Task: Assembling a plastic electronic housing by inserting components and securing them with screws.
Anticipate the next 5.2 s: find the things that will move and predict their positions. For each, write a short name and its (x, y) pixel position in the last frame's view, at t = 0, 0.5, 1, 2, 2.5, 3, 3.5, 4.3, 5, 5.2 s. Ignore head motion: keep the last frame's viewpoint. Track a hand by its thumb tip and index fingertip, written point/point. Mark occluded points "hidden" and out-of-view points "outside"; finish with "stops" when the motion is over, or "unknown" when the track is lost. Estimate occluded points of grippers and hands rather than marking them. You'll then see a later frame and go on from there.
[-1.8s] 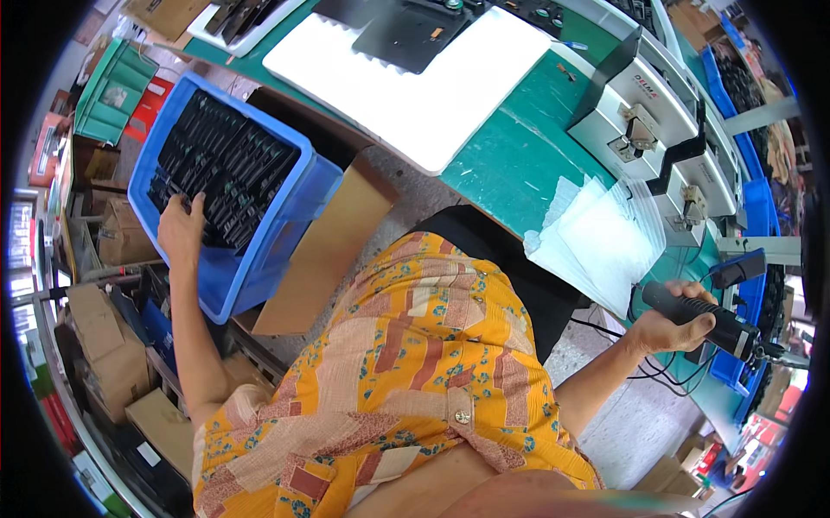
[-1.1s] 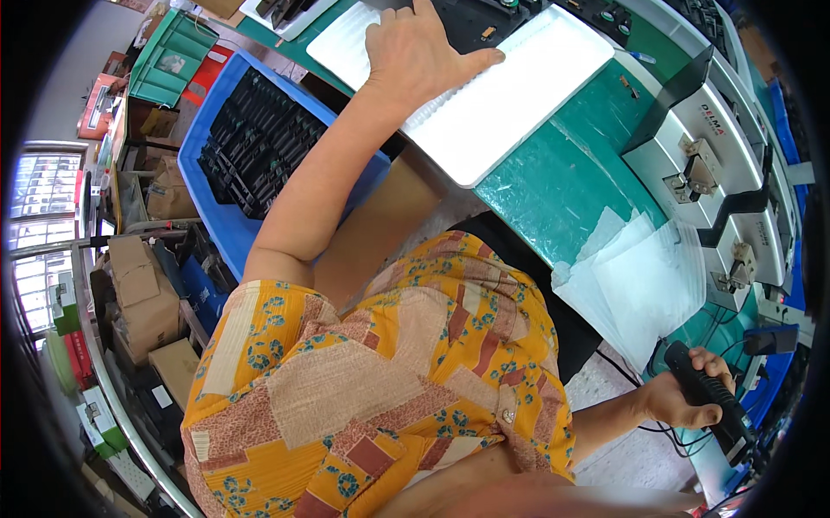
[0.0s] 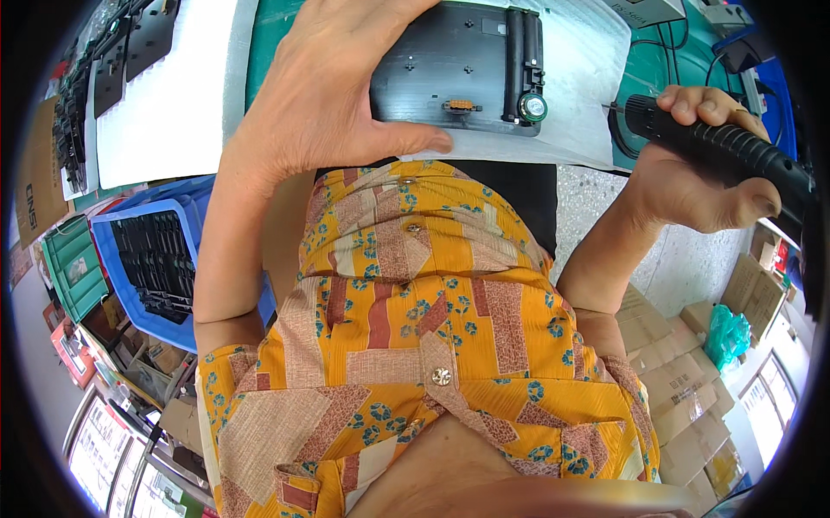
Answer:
black electric screwdriver: (729, 153) (722, 147) (722, 148) (723, 140) (730, 156) (730, 179) (729, 182) (730, 195) stops
left hand: (418, 129)/(424, 9) (513, 122)/(528, 105) (532, 114)/(529, 89) (531, 110)/(530, 98) (516, 99)/(522, 74) (520, 103)/(522, 89) (522, 109)/(546, 101) (500, 106)/(526, 93) (522, 104)/(519, 99) (519, 93)/(514, 85)
right hand: (765, 233)/(743, 112) (779, 247)/(746, 121) (781, 243)/(747, 121) (772, 225)/(737, 104) (788, 261)/(750, 126) (773, 301)/(757, 170) (777, 284)/(757, 162) (788, 297)/(784, 178) (787, 284)/(776, 165) (788, 294)/(781, 170)

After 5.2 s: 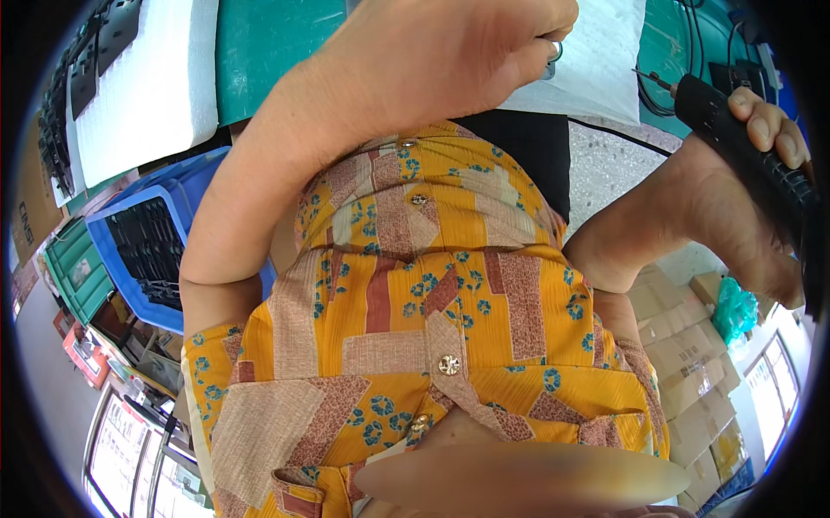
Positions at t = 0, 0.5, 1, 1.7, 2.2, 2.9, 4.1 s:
black electric screwdriver: (763, 166) (769, 187) (790, 168) hidden hidden hidden hidden
black plastic housing plate with round green component: (454, 21) (459, 16) (450, 8) (495, 17) (500, 20) (513, 15) (503, 21)
left hand: (535, 38)/(530, 28) (520, 70)/(536, 63) (522, 79)/(550, 62) (579, 103)/(581, 101) (577, 114)/(580, 106) (600, 111)/(617, 93) (602, 84)/(600, 85)

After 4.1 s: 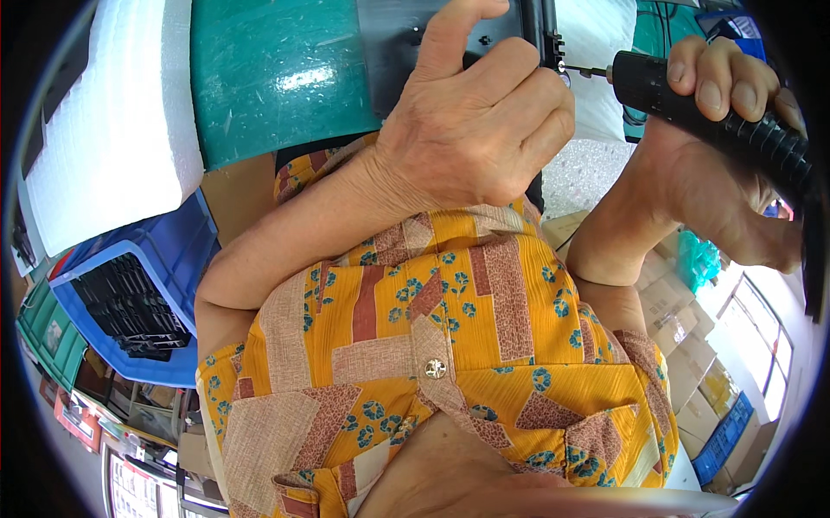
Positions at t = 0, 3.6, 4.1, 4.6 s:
black plastic housing plate with round green component: (456, 44) (473, 41) (459, 41) (454, 39)
left hand: (552, 98)/(551, 100) (546, 112)/(568, 97) (525, 94)/(564, 72) (523, 88)/(556, 67)

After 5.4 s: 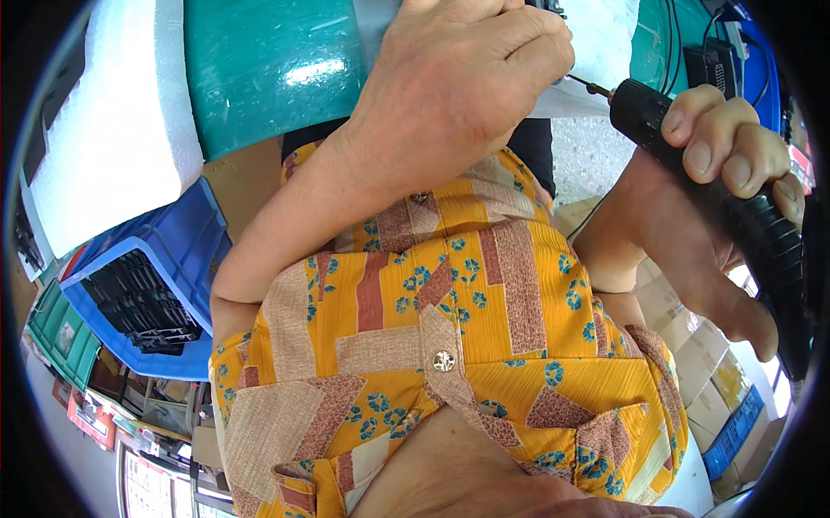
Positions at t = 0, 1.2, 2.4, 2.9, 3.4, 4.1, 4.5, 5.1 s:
black electric screwdriver: (739, 210) (702, 66) (722, 83) (734, 110) (765, 128) (782, 145) (791, 165) (795, 168)
black plastic housing plate with round green component: (456, 26) outside (426, 20) (431, 27) (446, 19) outside outside outside
left hand: (547, 67)/(569, 46) (463, 19)/(494, 3) (507, 36)/(534, 16) (515, 35)/(538, 26) (521, 35)/(544, 21) (487, 30)/(506, 12) (487, 29)/(509, 10) (487, 27)/(513, 9)
right hand: (741, 377)/(789, 213) (779, 216)/(759, 79) unknown

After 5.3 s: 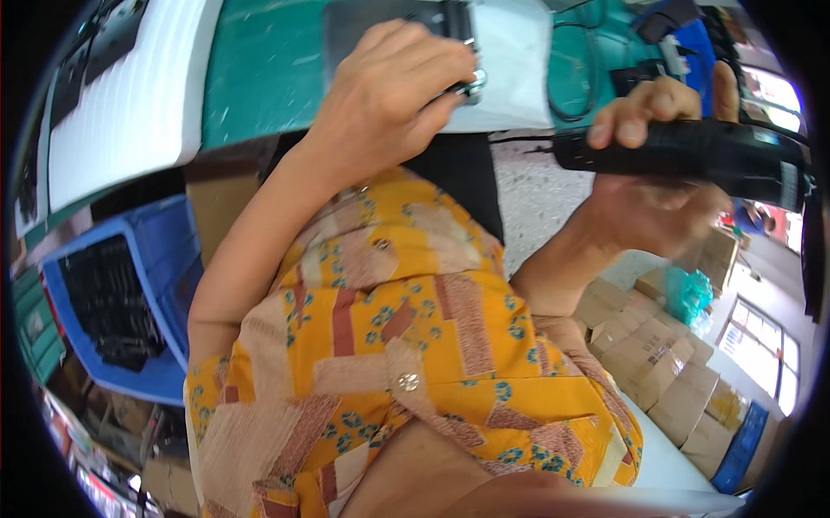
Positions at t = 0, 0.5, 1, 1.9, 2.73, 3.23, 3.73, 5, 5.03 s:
black electric screwdriver: (687, 152) (652, 100) (659, 103) (653, 102) (670, 127) (668, 127) (670, 132) (663, 117) (663, 117)
black plastic housing plate with round green component: (399, 49) (402, 72) (403, 78) (404, 79) (402, 75) (403, 77) (403, 78) (409, 82) (409, 82)
left hand: (446, 92)/(467, 74) (458, 82)/(474, 68) (458, 82)/(473, 68) (457, 81)/(470, 71) (462, 84)/(475, 74) (460, 82)/(474, 73) stops
right hand: (732, 241)/(715, 77) (754, 204)/(708, 84) (754, 206)/(705, 85) (754, 220)/(700, 85) (763, 235)/(704, 92) (744, 230)/(703, 90) (750, 232)/(709, 94) (753, 189)/(715, 88) (753, 188)/(714, 89)

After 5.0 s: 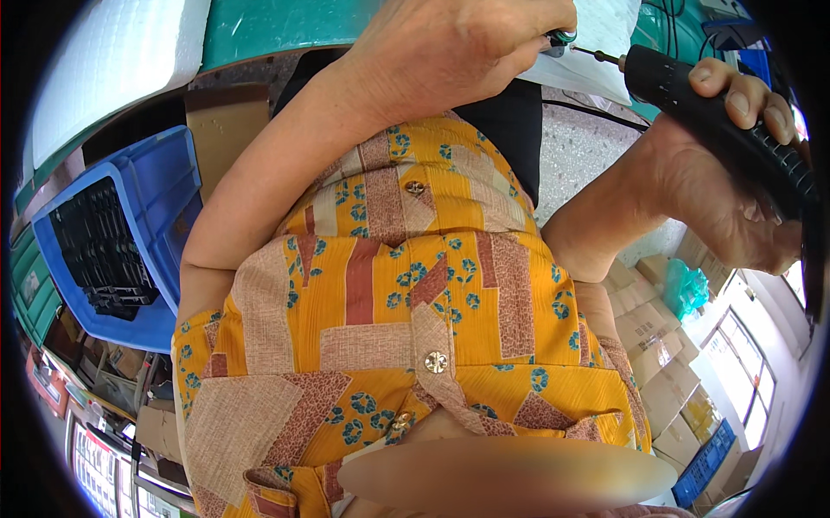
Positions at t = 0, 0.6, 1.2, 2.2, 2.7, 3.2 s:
black electric screwdriver: (744, 140) (741, 136) (744, 146) (739, 186) (732, 236) (734, 136)
left hand: (534, 24)/(556, 17) (545, 26)/(566, 21) (537, 24)/(555, 19) (551, 34)/(565, 24) (550, 72)/(563, 49) (529, 48)/(551, 35)

